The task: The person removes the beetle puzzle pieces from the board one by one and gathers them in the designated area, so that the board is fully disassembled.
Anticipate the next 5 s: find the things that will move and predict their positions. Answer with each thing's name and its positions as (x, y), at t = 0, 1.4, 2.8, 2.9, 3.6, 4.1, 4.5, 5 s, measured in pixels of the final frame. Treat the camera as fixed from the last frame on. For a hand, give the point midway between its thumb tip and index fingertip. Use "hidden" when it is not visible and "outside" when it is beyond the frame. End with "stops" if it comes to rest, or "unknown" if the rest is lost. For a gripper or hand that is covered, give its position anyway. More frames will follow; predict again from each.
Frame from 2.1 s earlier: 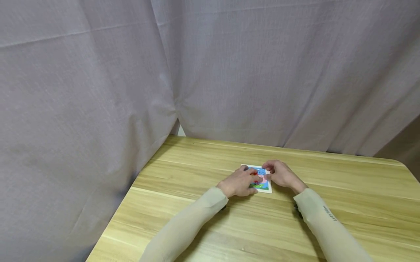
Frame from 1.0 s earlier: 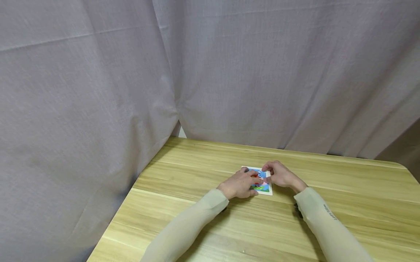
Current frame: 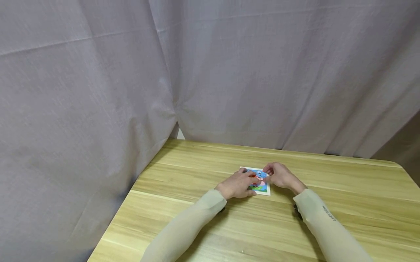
blue sky corner puzzle piece: (262, 175) (307, 180) (316, 180) stops
left hand: (265, 187) (258, 182) stops
right hand: (270, 177) (313, 181) (322, 181) (323, 181) (314, 178) (287, 179) (273, 180) (270, 180)

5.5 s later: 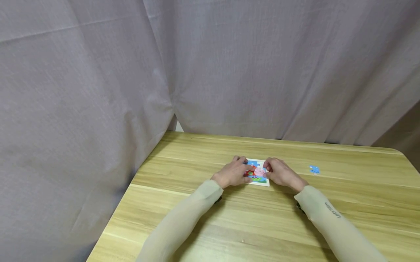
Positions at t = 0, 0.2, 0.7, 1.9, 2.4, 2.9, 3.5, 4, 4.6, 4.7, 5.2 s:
pink beetle face puzzle piece: (261, 171) (261, 171) (261, 171) (262, 171) (268, 170) (283, 172) (304, 177) (314, 182) (318, 184) stops
right hand: (270, 171) (270, 171) (268, 172) (269, 172) (276, 170) (291, 173) (312, 179) (322, 183) stops

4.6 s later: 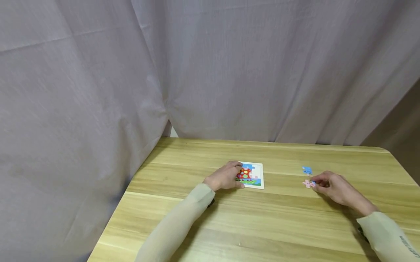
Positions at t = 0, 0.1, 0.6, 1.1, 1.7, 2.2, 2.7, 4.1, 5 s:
blue and green corner puzzle piece: (257, 182) (257, 182) (257, 182) (257, 182) (257, 182) (257, 181) (257, 181) (256, 180) (269, 182)
right hand: (317, 183) (318, 183) (318, 183) (307, 179) (279, 181) (265, 181) (264, 182) (264, 182) (276, 184)

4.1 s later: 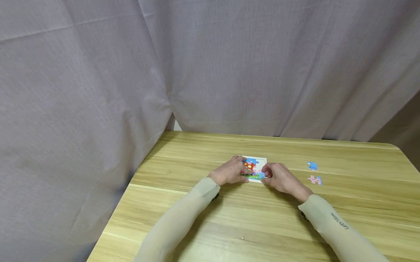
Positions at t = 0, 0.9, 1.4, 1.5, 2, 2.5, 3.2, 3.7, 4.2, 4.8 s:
blue and green corner puzzle piece: (261, 175) (273, 177) (290, 182) (293, 184) (310, 192) (320, 196) stops
right hand: (268, 177) (280, 180) (296, 185) (300, 186) (316, 194) (327, 196) (327, 196) (327, 196) (312, 182) (278, 168)

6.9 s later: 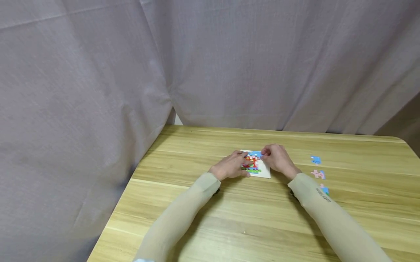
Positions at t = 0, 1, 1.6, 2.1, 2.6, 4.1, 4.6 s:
blue edge puzzle piece with red tips: (256, 155) (283, 156) (296, 156) stops
right hand: (268, 156) (293, 157) (306, 158) (307, 157) (308, 157) (269, 162) (264, 163)

